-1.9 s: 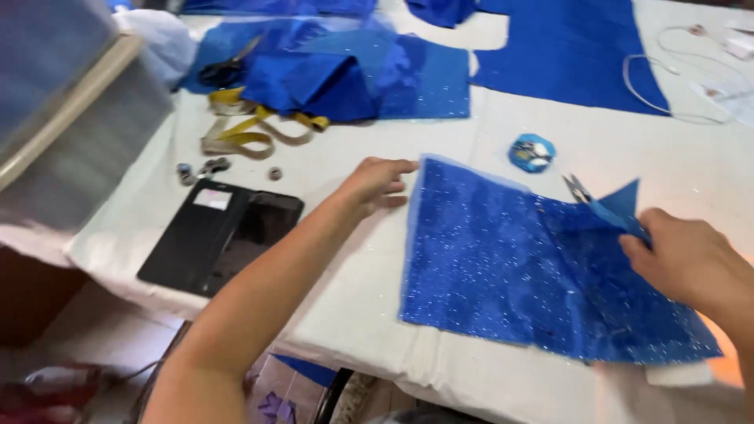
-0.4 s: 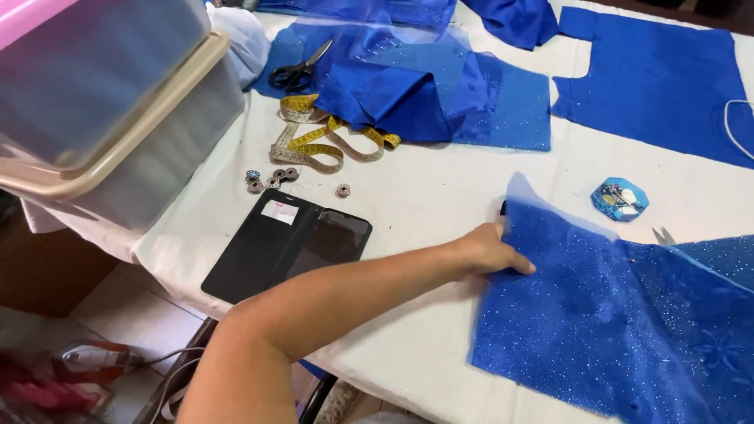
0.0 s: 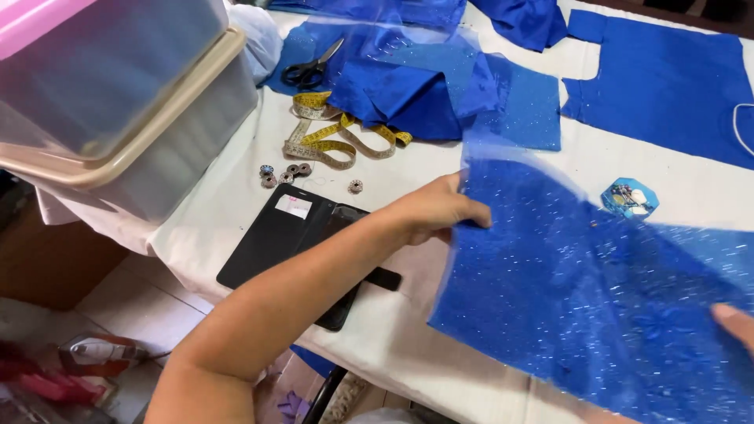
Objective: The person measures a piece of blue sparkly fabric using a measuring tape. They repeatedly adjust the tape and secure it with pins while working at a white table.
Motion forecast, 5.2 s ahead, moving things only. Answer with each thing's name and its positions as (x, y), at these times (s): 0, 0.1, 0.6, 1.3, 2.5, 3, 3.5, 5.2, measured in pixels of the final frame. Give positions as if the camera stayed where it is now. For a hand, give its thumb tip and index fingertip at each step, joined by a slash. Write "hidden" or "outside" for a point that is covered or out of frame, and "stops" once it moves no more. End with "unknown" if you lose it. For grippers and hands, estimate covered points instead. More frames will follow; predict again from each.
blue sparkly fabric panel with embroidered flowers: (595, 289) (556, 293) (538, 304) stops
yellow and white measuring tape: (332, 133) (332, 133) (332, 133) (339, 138) hidden hidden hidden (371, 176)
folded blue satin fabric: (395, 99) (395, 99) (395, 99) (449, 88) stops
left hand: (487, 227)/(490, 196) (450, 235)/(448, 216) (388, 181)/(391, 145) (435, 100)/(417, 71) unknown
right hand: (688, 309)/(689, 297) (645, 315)/(658, 316) (656, 335)/(709, 304) (622, 321)/(630, 299) (647, 202)/(654, 203) (648, 198)/(639, 190) (705, 145)/(703, 138) (668, 288)/(664, 281)

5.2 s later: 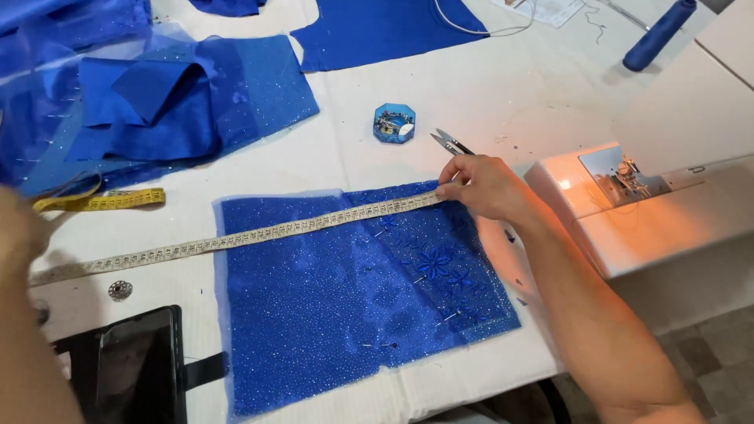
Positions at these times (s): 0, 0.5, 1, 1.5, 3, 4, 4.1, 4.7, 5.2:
yellow and white measuring tape: (130, 261) (173, 248) (177, 246) (184, 245) (166, 250) (175, 247) (173, 247) (165, 250) (163, 249)
left hand: (68, 211)/(54, 204) (343, 223)/(330, 210) (333, 219)/(325, 214) (333, 225)/(326, 218) (319, 214)/(323, 205) stops
right hand: (445, 192)/(442, 185) (456, 196)/(456, 186) (463, 192)/(460, 178) (463, 196)/(459, 181) (459, 195)/(465, 179) (460, 193)/(458, 191) stops

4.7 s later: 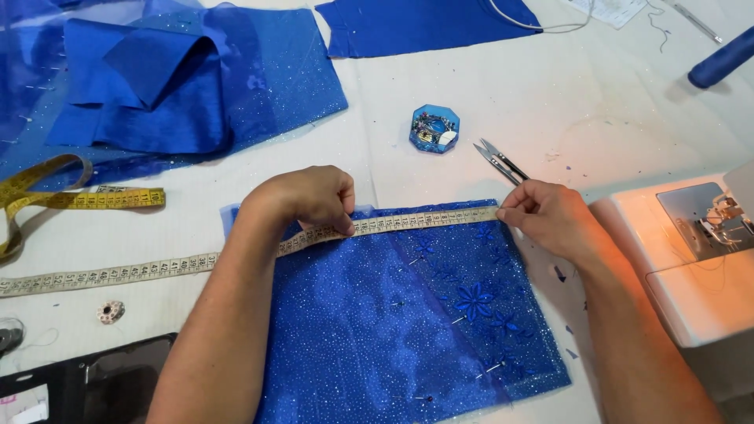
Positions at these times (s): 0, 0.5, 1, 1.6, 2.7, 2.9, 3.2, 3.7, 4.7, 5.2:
yellow and white measuring tape: (165, 269) (164, 268) (165, 268) (166, 268) (127, 277) (118, 283) (103, 292) (107, 287) (110, 286) (142, 287)
left hand: (346, 233)/(348, 217) (347, 233)/(348, 218) (346, 234)/(348, 219) (346, 233)/(348, 219) (304, 221)/(298, 210) (294, 229)/(290, 212) (295, 235)/(286, 210) (291, 231)/(287, 218) (309, 205)/(303, 186) (340, 244)/(332, 230)
right hand: (506, 219)/(503, 216) (507, 219)/(502, 216) (509, 220)/(503, 217) (509, 220)/(504, 216) (495, 222)/(493, 209) (500, 209)/(498, 199) (502, 192)/(496, 173) (492, 205)/(482, 199) (507, 200)/(496, 193) (511, 198)/(507, 188)

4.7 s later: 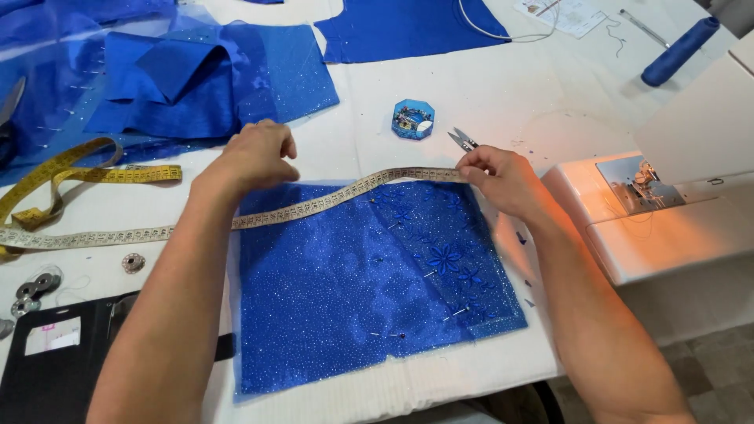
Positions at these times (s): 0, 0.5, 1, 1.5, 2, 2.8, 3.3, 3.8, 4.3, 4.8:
yellow and white measuring tape: (135, 234) (161, 233) (157, 233) (180, 230) (188, 229) (178, 230) (177, 230) (189, 229) (189, 230) (177, 231)
left hand: (302, 178)/(297, 164) (328, 212)/(322, 202) (306, 210)/(308, 204) (470, 273)/(445, 213) (479, 270)/(445, 214) (428, 270)/(394, 214) (414, 276)/(383, 212) (408, 272)/(379, 210) (411, 272)/(384, 210) (414, 272)/(385, 209)
right hand: (469, 172)/(461, 168) (474, 171)/(471, 164) (469, 193)/(470, 182) (477, 183)/(478, 185) (472, 191)/(473, 196) (471, 194)/(476, 198) (468, 189)/(478, 197) stops

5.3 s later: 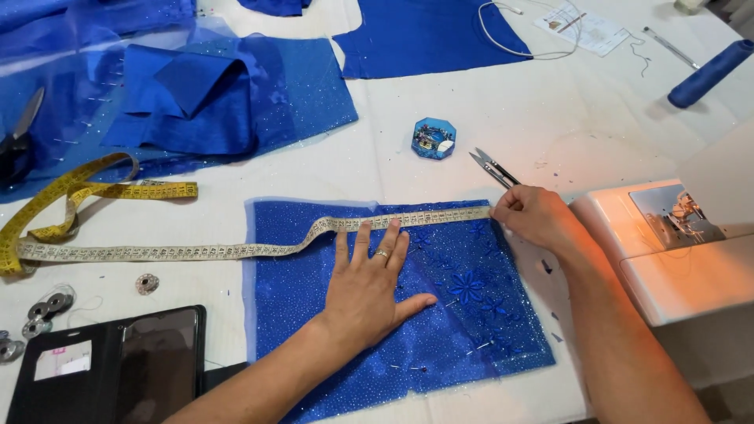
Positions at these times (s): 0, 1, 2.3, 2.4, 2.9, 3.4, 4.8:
yellow and white measuring tape: (188, 252) (173, 253) stops
small white tailor's chalk: hidden (378, 209) hidden hidden (380, 202) (378, 228) hidden
right hand: (497, 215)/(501, 220) (378, 200)/(379, 200) (372, 206)/(375, 206) (372, 206)/(376, 205) (383, 188)/(383, 186) (382, 220)/(382, 217) (374, 232)/(379, 231)

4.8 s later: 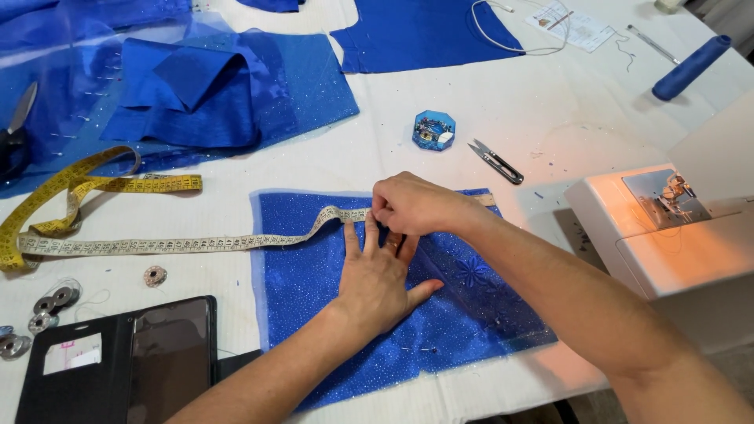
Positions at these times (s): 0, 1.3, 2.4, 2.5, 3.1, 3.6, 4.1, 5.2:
yellow and white measuring tape: (188, 245) (205, 244) (215, 250) (214, 249) (196, 251) (192, 253) (206, 254) (202, 256)
left hand: (444, 283)/(412, 230) (362, 225)/(359, 221) (370, 263)/(364, 255) (369, 262)/(364, 255) (360, 255)/(358, 254) (335, 255)/(318, 241) (489, 320)/(454, 263) (458, 311)/(396, 258)
right hand: (381, 220)/(385, 220) (483, 200)/(486, 193) (513, 229)/(511, 226) (510, 233)/(509, 230) (510, 240)/(511, 238) (508, 239)/(509, 237) (505, 238)/(508, 237) (504, 218)/(490, 215)

